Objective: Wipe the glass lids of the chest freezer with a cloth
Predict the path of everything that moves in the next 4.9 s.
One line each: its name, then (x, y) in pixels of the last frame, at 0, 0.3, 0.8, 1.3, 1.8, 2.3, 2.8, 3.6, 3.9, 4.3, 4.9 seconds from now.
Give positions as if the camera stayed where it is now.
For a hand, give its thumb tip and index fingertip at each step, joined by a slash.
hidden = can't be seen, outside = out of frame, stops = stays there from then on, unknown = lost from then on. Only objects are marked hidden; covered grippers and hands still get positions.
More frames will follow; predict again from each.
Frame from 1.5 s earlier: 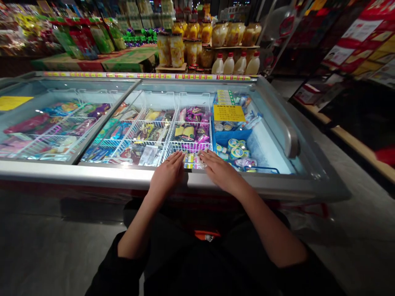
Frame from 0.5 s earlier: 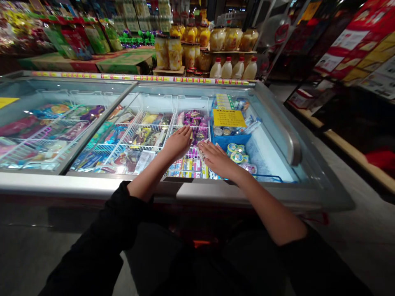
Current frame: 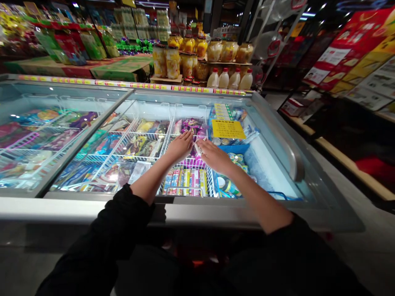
small white cloth: (198, 148) (205, 147) (202, 138) (201, 134) (202, 131) (204, 127) (207, 126) (210, 114) (206, 119) (206, 121) (203, 118)
left hand: (193, 142)/(194, 133) (191, 144)/(193, 135) (192, 141)/(194, 132) (194, 133)/(195, 126) (195, 135)/(194, 126) (194, 135)/(194, 126) (197, 128)/(198, 123) (199, 129)/(198, 122) (199, 125)/(199, 122) (197, 117)/(196, 111) (200, 119)/(198, 113)
right hand: (203, 154)/(197, 142) (207, 150)/(203, 139) (205, 139)/(201, 131) (203, 136)/(200, 128) (205, 133)/(201, 126) (207, 129)/(202, 123) (209, 128)/(205, 122) (212, 117)/(207, 113) (211, 121)/(205, 117) stops

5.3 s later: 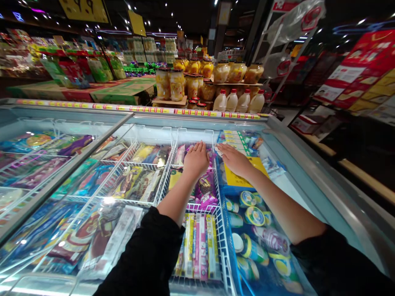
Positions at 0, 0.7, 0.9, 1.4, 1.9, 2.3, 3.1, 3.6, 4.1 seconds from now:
small white cloth: (218, 150) (215, 137) (221, 139) (221, 136) (215, 134) (211, 133) (216, 132) (218, 129) (220, 127)
left hand: (208, 153)/(205, 143) (207, 153)/(205, 143) (207, 153)/(205, 144) (208, 153)/(205, 143) (208, 153)/(205, 143) (207, 153)/(204, 144) (209, 142)/(206, 134) stops
right hand: (222, 153)/(215, 145) (217, 140)/(211, 134) (222, 143)/(217, 136) (222, 139)/(218, 134) (216, 136)/(213, 131) (216, 137)/(208, 132) (216, 136)/(211, 133) (220, 132)/(213, 129) (221, 129)/(215, 127)

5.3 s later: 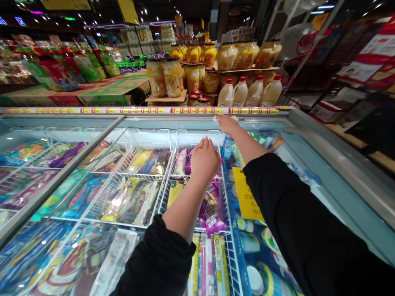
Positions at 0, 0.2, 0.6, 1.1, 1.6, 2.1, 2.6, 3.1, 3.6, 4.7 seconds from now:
small white cloth: (217, 119) (212, 123) (208, 120) (206, 120) (211, 128) (209, 131) (210, 127) (215, 130) (216, 139) (209, 155)
left hand: (214, 150)/(210, 140) (215, 150)/(209, 140) (215, 150)/(210, 140) (214, 150)/(209, 139) (213, 150)/(209, 139) (211, 151)/(209, 140) (211, 151)/(209, 141) (210, 158)/(211, 147) (202, 177)/(203, 163) (197, 209)/(199, 188)
right hand: (219, 123)/(214, 121) (217, 125)/(210, 122) (212, 124)/(205, 122) (210, 124)/(203, 121) (214, 132)/(206, 128) (213, 135)/(203, 132) (213, 133)/(204, 130) (218, 135)/(208, 131) (219, 145)/(207, 140) (213, 159)/(201, 152)

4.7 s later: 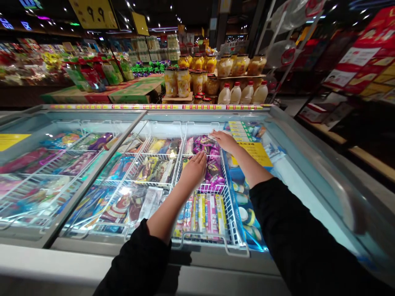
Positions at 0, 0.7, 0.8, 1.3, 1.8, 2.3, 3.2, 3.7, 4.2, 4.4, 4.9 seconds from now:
small white cloth: (212, 136) (211, 152) (215, 155) (219, 159) (213, 167) (217, 173) (215, 185) (221, 193) (225, 197) (225, 222) (224, 238)
left hand: (206, 163)/(206, 154) (205, 163)/(206, 153) (205, 163)/(207, 153) (205, 163)/(206, 152) (205, 162)/(206, 152) (204, 164)/(207, 154) (204, 218)/(207, 197) (203, 220)/(208, 198) (203, 219)/(207, 198) (203, 219)/(208, 199) (202, 219)/(207, 201)
right hand: (215, 138)/(207, 134) (215, 155)/(207, 149) (220, 158)/(212, 153) (222, 162)/(214, 157) (217, 169)/(208, 163) (221, 176)/(211, 169) (220, 193)/(208, 184) (227, 203)/(213, 194) (234, 205)/(218, 196) (235, 231)/(217, 223) (231, 242)/(213, 238)

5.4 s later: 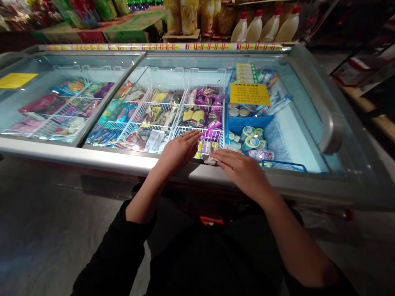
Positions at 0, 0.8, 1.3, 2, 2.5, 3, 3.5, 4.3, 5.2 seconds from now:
small white cloth: (211, 156) (230, 164) (223, 170) (224, 169) (219, 165) (209, 151) (206, 142) (202, 137) (195, 114)
left hand: (196, 143)/(204, 135) (211, 174)/(226, 167) (218, 171)/(222, 158) (218, 173)/(223, 162) (212, 171)/(219, 159) (211, 160)/(216, 149) (204, 153)/(213, 143) (200, 142)/(210, 139) (199, 122)/(202, 123)
right hand: (218, 161)/(206, 155) (232, 172)/(230, 151) (237, 171)/(222, 158) (234, 168)/(224, 153) (226, 155)/(216, 139) (226, 157)/(218, 139) (224, 157)/(216, 142) (216, 122)/(210, 108) (214, 121)/(218, 108)

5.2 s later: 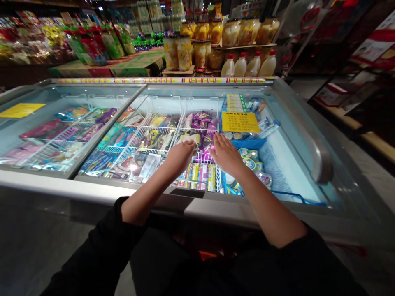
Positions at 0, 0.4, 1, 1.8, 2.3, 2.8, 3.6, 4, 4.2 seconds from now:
small white cloth: (190, 141) (193, 129) (196, 128) (201, 121) (209, 123) (207, 116) (209, 115) (203, 111) (205, 114)
left hand: (195, 149)/(197, 149) (197, 138)/(199, 136) (198, 136)/(200, 137) (204, 129)/(209, 126) (208, 127)/(214, 123) (208, 122)/(213, 119) (208, 119)/(214, 117) (205, 117)/(209, 113) (208, 118)/(212, 114)
right hand: (209, 148)/(213, 135) (209, 149)/(214, 135) (210, 149)/(214, 135) (213, 139)/(215, 128) (215, 129)/(216, 120) stops

